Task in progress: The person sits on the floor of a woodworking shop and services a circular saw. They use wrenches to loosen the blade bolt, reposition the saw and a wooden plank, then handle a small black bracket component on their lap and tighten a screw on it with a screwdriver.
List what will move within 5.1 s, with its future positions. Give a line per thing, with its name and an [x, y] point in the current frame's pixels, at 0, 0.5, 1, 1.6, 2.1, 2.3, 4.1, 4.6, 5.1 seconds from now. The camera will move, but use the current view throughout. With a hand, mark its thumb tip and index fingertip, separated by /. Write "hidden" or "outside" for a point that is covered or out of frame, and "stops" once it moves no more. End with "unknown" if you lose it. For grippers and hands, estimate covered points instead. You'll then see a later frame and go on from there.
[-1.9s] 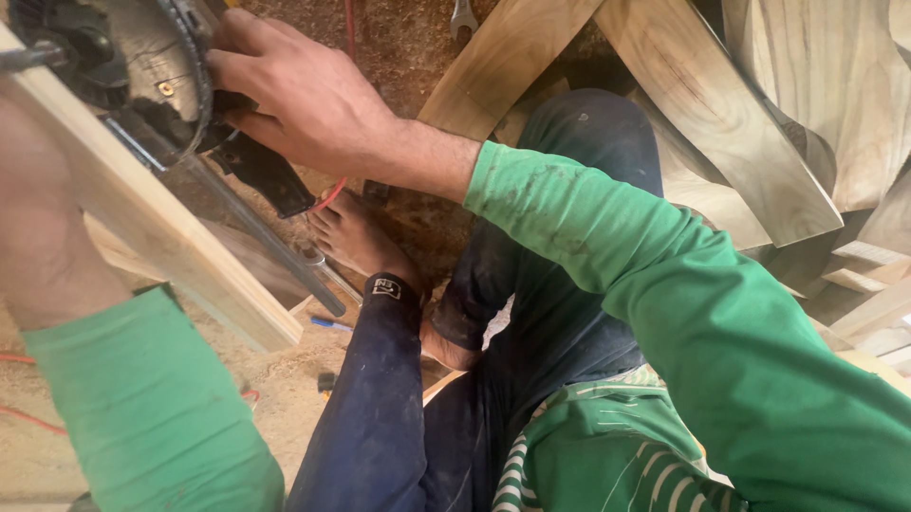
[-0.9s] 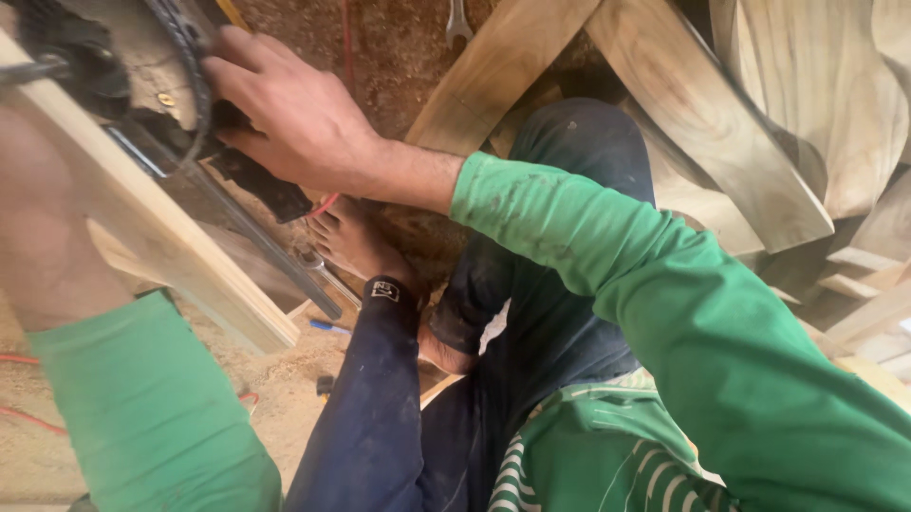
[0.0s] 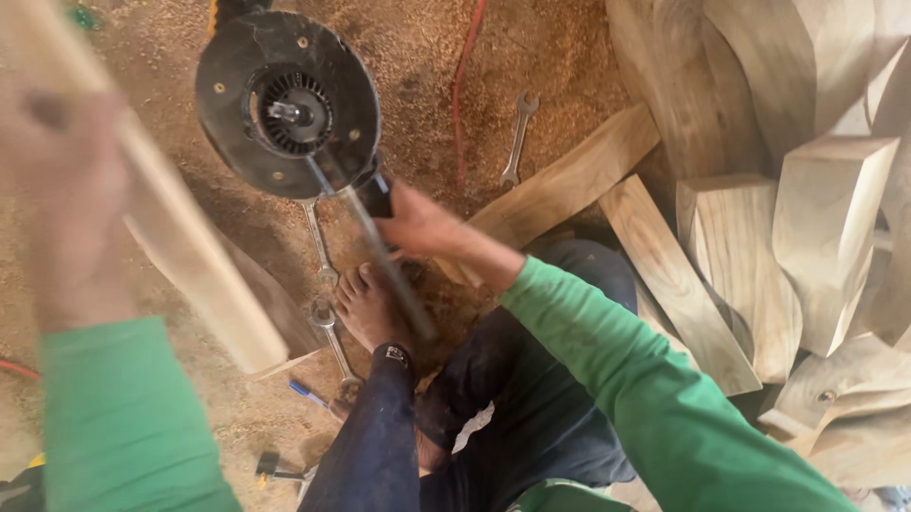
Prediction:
black and yellow power router: [292, 111] [306, 100] [321, 87] [327, 91] [327, 92] [325, 92] [311, 94] [303, 103] [302, 112]
straight narrow wooden plank: [142, 185] [134, 345] [165, 326] stops
left hand: [113, 100]/[94, 82] [138, 310]/[102, 315] [176, 118]/[195, 124] [232, 95]/[249, 99] [242, 123]/[238, 91] [243, 109]/[232, 93] [204, 72]/[203, 86] [305, 219]/[308, 215] [328, 234]/[332, 232]
right hand: [359, 227]/[372, 198] [399, 214]/[410, 138] [420, 198]/[401, 119] [425, 195]/[412, 123] [423, 197]/[413, 130] [423, 198]/[414, 130] [358, 197]/[372, 154] [369, 160]/[369, 133] [365, 155]/[367, 126]

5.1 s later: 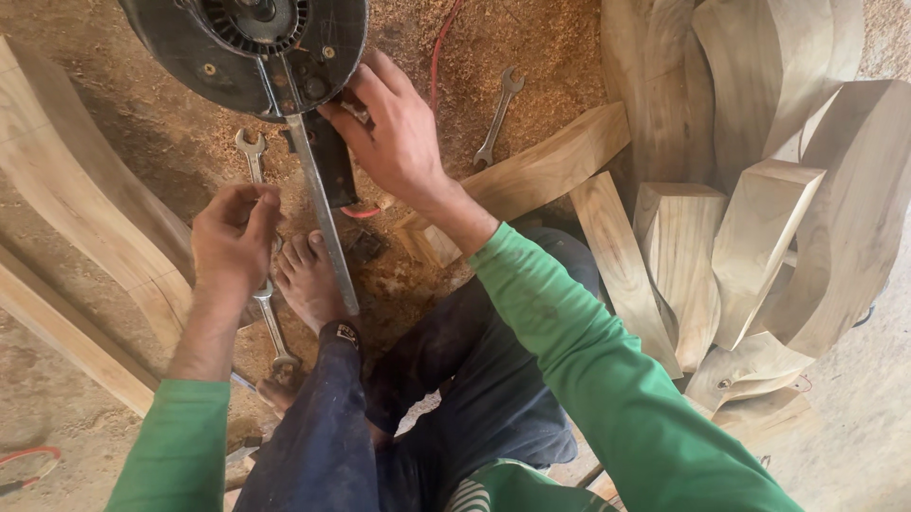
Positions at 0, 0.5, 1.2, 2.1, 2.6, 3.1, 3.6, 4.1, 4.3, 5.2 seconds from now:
black and yellow power router: [256, 43] [273, 51] [297, 65] [314, 69] [310, 77] [312, 78] [308, 82] [309, 80] [308, 78] [305, 47]
silver open-ended wrench: [255, 168] [255, 168] [258, 186] [233, 154] [224, 116] [261, 116] [279, 117] [284, 119] [291, 124] [187, 201]
left hand: [271, 195]/[275, 194] [312, 235]/[326, 228] [271, 200]/[245, 181] [241, 152]/[239, 139] [230, 110]/[226, 100] [248, 126]/[227, 129] [271, 136]/[247, 143] [294, 162]/[272, 126] [302, 179]/[287, 134] [203, 225]/[177, 182]
right hand: [330, 109]/[336, 74] [320, 145]/[297, 144] [312, 163]/[316, 146] [314, 160]/[316, 154] [312, 168]/[315, 148] [312, 168]/[312, 154] [313, 172]/[314, 156] [329, 112]/[317, 169] [328, 110]/[321, 168] [298, 153]/[309, 164]

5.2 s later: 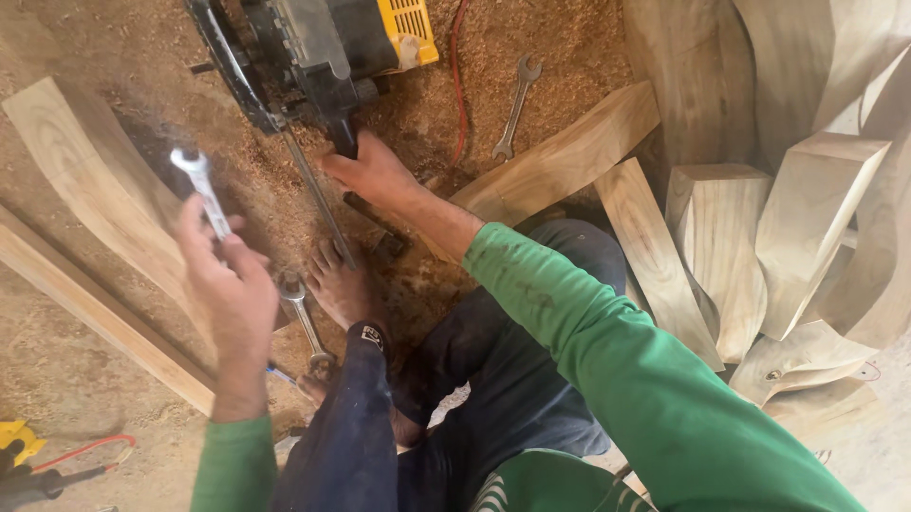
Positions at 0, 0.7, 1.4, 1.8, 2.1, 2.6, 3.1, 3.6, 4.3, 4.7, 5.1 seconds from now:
black and yellow power router: [316, 50] [317, 39] [280, 39] hidden hidden hidden hidden [299, 239] stops
silver open-ended wrench: [215, 213] [273, 225] [257, 234] stops
small black bracket: hidden hidden hidden hidden hidden hidden hidden [211, 469] [211, 469] [207, 471] [260, 457]
yellow-headed thumb screw: hidden hidden hidden hidden hidden hidden hidden [196, 497] [196, 497] [193, 496] [244, 489]
left hand: [231, 235]/[205, 196] [289, 254]/[276, 232] [380, 275]/[368, 273] [319, 251]/[312, 251] [298, 242]/[291, 243] [301, 229]/[293, 230] [315, 229]/[307, 230] [327, 282]/[334, 273] [206, 430]/[194, 437] [218, 448]/[177, 450] [332, 256]/[317, 235]
right hand: [317, 157]/[328, 167] [347, 189]/[343, 194] [316, 186]/[326, 153] [402, 345]/[401, 309] [532, 433]/[539, 420] [506, 399]/[498, 380] [466, 380]/[463, 370] [531, 328]/[524, 318] [517, 267]/[509, 260] [593, 311]/[577, 292] [530, 371]/[545, 331]

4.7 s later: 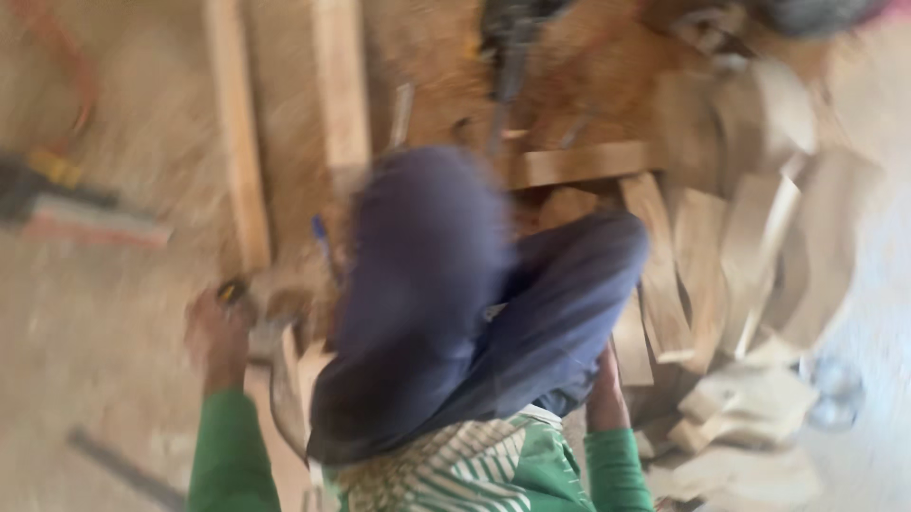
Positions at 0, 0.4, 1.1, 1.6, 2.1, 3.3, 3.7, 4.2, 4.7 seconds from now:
small black bracket: [233, 293] [313, 276] [474, 241] [468, 241] [473, 241] [470, 231] stops
yellow-headed thumb screw: [225, 293] [304, 278] [467, 246] [456, 237] [463, 242] [457, 234] stops
left hand: [238, 294]/[205, 274] [435, 164]/[435, 144] [465, 253]/[460, 222] [442, 242]/[439, 224] [451, 249]/[446, 229] [422, 260]/[429, 237] [427, 262]/[435, 244] [426, 259]/[424, 227] [446, 257]/[443, 256]
right hand: [591, 311]/[574, 307] [568, 267]/[585, 240] [474, 235]/[453, 217] [468, 242]/[455, 219] [464, 250]/[455, 218] [468, 237]/[456, 210] [469, 236]/[456, 209] stops

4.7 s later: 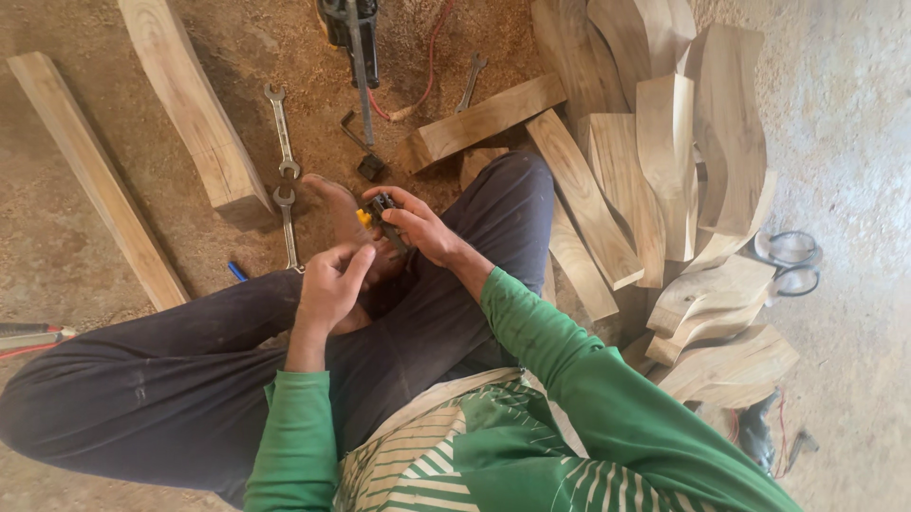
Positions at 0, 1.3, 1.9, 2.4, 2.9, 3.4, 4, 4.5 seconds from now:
yellow-headed thumb screw: [364, 216] [362, 225] [374, 225] [373, 224] [368, 228] [369, 230] [365, 233] [359, 236]
left hand: [368, 247]/[368, 247] [356, 237]/[345, 237] [369, 217]/[356, 205] [364, 210]/[368, 204] [357, 226]/[354, 217] [358, 220]/[358, 214] [355, 222]/[359, 216] [354, 229]/[354, 227]
right hand: [386, 212]/[367, 194] [382, 218]/[363, 201] [391, 211]/[370, 201] [390, 212]/[369, 200] [389, 214]/[369, 205] [384, 216]/[367, 208] [379, 219]/[363, 208] [378, 222]/[361, 213]

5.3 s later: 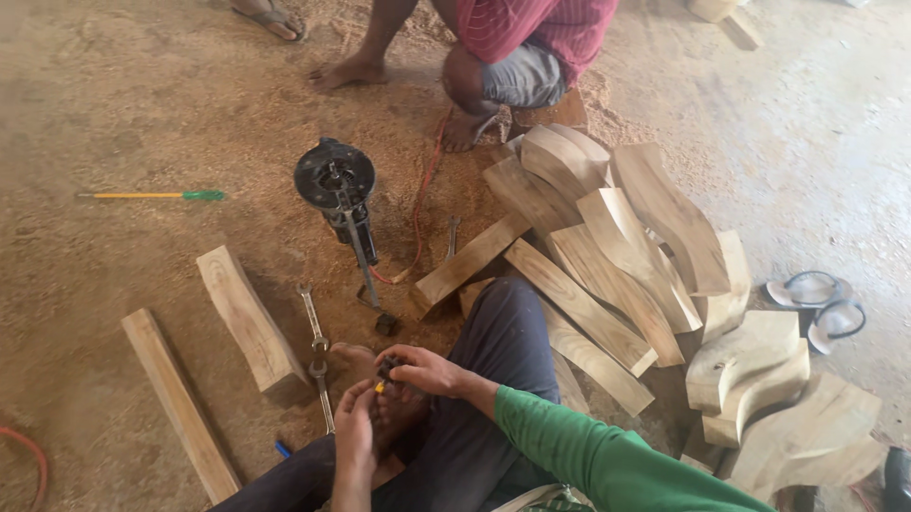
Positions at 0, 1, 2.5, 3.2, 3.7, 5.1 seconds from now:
small black bracket: [390, 371] [395, 367] [406, 353] stops
yellow-headed thumb screw: [380, 387] [384, 380] [347, 387] [367, 435] [342, 450] hidden
left hand: [368, 383]/[372, 379] [387, 386]/[377, 380] [356, 397]/[337, 380] [368, 432]/[354, 432] [353, 458]/[327, 452] [377, 335]/[383, 322]
right hand: [397, 372]/[381, 363] [398, 366]/[384, 363] [412, 344]/[393, 345] [415, 343]/[395, 344] [420, 340]/[400, 340] [414, 334]/[401, 343]

